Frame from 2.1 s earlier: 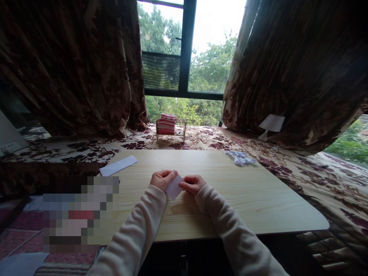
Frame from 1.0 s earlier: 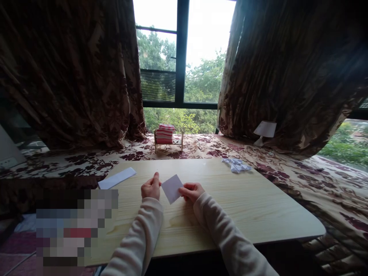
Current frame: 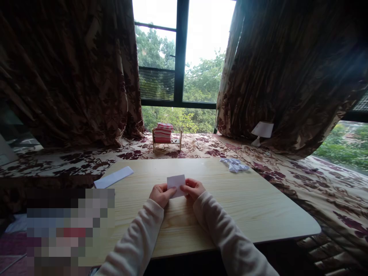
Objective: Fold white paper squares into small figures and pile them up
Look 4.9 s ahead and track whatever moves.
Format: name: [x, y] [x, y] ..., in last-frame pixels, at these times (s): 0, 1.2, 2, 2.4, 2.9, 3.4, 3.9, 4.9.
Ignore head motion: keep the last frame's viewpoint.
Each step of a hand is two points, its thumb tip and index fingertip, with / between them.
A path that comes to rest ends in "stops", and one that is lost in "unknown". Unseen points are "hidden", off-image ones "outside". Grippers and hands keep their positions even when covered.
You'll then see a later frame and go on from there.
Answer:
white paper square: [176, 185] [178, 191] [180, 189] [176, 189] [181, 191] [177, 187] [181, 191] [179, 187]
left hand: [177, 187]/[178, 188] [177, 189]/[178, 189] [179, 187]/[177, 186] [179, 186]/[175, 187] [183, 190]/[179, 192] [181, 188]/[181, 187] [185, 192]/[186, 191] [180, 186]/[181, 186]
right hand: [180, 186]/[180, 186] [182, 190]/[178, 190] [181, 186]/[178, 184] [182, 181]/[181, 183] [180, 185]/[180, 180] [180, 184]/[183, 177] [180, 184]/[180, 182] [184, 179]/[183, 175]

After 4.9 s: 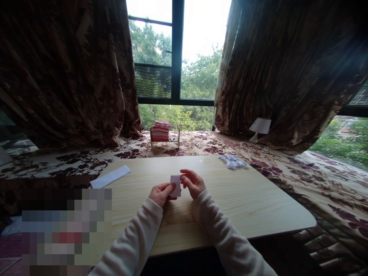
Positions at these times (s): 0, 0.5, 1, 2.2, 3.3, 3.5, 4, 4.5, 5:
left hand: [176, 184]/[178, 184] [179, 185]/[181, 186] [182, 189]/[184, 190] [178, 189]/[178, 196] [177, 188]/[175, 196] [178, 188]/[177, 196] [179, 187]/[179, 194] [176, 185]/[177, 191] [177, 187]/[177, 194]
right hand: [181, 177]/[180, 173] [178, 181]/[177, 175] [175, 185]/[176, 186] [177, 181]/[176, 184] [175, 184]/[176, 188] [178, 177]/[176, 181] stops

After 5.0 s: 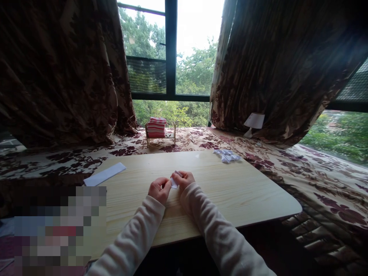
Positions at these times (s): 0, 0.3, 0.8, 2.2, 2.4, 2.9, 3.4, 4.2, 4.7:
white paper square: [174, 181] [177, 180] [167, 177] [165, 176] [163, 176] [160, 176] stops
left hand: [171, 182]/[171, 189] [165, 177]/[166, 183] [165, 177]/[167, 181] [161, 173]/[163, 175] [158, 173]/[161, 175] [156, 173]/[158, 175] stops
right hand: [173, 173]/[173, 177] [177, 169]/[176, 174] [178, 168]/[176, 172] [172, 174]/[174, 168] [172, 175]/[171, 171] [166, 181]/[167, 172] [164, 184]/[166, 171] [164, 182]/[167, 171] [163, 187]/[165, 172]

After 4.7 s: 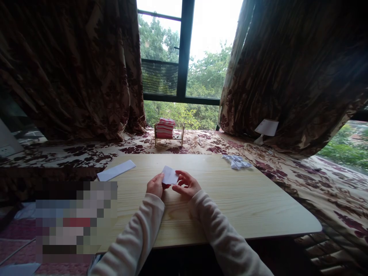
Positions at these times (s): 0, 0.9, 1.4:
white paper square: [170, 176] [175, 179] [173, 186]
left hand: [166, 173]/[167, 174] [168, 176]/[168, 170] [173, 184]/[174, 176]
right hand: [173, 187]/[176, 172] [182, 180]/[181, 179] [180, 177]/[180, 179]

